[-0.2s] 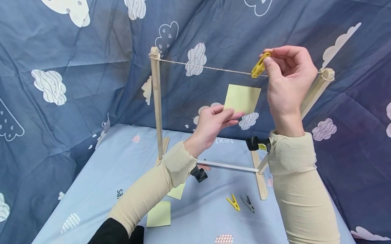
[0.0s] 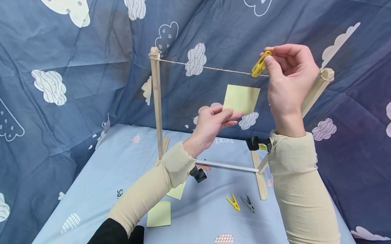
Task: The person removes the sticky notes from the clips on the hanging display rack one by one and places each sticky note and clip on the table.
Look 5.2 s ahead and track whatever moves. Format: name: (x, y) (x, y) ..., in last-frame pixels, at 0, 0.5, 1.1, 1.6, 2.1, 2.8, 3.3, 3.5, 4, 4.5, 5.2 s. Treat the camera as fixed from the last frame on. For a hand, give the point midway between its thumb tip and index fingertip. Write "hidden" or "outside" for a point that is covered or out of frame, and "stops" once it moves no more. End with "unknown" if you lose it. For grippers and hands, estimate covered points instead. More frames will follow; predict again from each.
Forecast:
pale yellow sticky note: (241, 99) (240, 101) (236, 108) (232, 122) (228, 134) (221, 163) (217, 177) (213, 181) (210, 195) (217, 210) (214, 214)
yellow plastic clothespin: (261, 64) (266, 66) (279, 78) (287, 99) (284, 117) (272, 144) (262, 164) (257, 173) (251, 198) (248, 212) (249, 215)
left hand: (241, 113) (239, 110) (233, 113) (227, 125) (222, 135) (218, 159) (216, 173) (213, 178) (211, 190) (219, 204) (216, 206)
right hand: (276, 53) (282, 55) (295, 68) (305, 89) (302, 110) (282, 139) (267, 159) (261, 170) (253, 190) (247, 204) (248, 210)

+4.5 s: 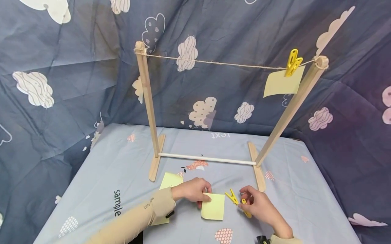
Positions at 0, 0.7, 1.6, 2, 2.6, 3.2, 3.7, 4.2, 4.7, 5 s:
yellow plastic clothespin: (246, 207) (247, 210) (247, 213) stops
left hand: (216, 200) (213, 203) (214, 201) (214, 201) (214, 197) (223, 170) (228, 142) (237, 117) (248, 101) (259, 99)
right hand: (245, 199) (246, 204) (248, 204) (250, 201) (257, 188) (271, 159) (294, 120) (310, 73) (310, 53) (306, 52)

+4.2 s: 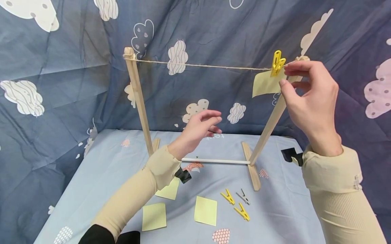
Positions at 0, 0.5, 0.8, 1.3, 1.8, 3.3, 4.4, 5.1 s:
pale yellow sticky note: (268, 83) (268, 83) (268, 83) (268, 83) (271, 84) (268, 88) (263, 93) (263, 94)
yellow plastic clothespin: (277, 64) (277, 64) (277, 64) (276, 63) (277, 63) (276, 65) (282, 58) (288, 54)
left hand: (228, 117) (237, 102) (247, 99) (260, 96) (266, 90) (260, 90) (255, 92) (254, 94)
right hand: (292, 73) (292, 54) (288, 53) (285, 51) (284, 52) (286, 58) (295, 51) (303, 47)

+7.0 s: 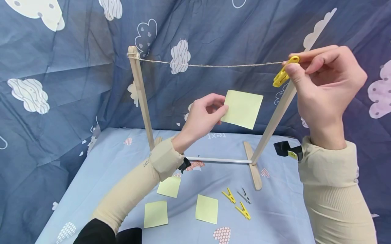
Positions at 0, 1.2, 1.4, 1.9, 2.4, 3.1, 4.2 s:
pale yellow sticky note: (243, 109) (204, 146) (202, 151) (197, 161) (194, 171) (195, 176) (195, 178)
yellow plastic clothespin: (285, 72) (269, 128) (266, 137) (257, 156) (249, 173) (235, 201) (232, 216)
left hand: (234, 105) (202, 138) (200, 142) (197, 154) (195, 164) (197, 169) (197, 170)
right hand: (305, 68) (282, 127) (278, 136) (266, 154) (255, 172) (237, 202) (232, 221)

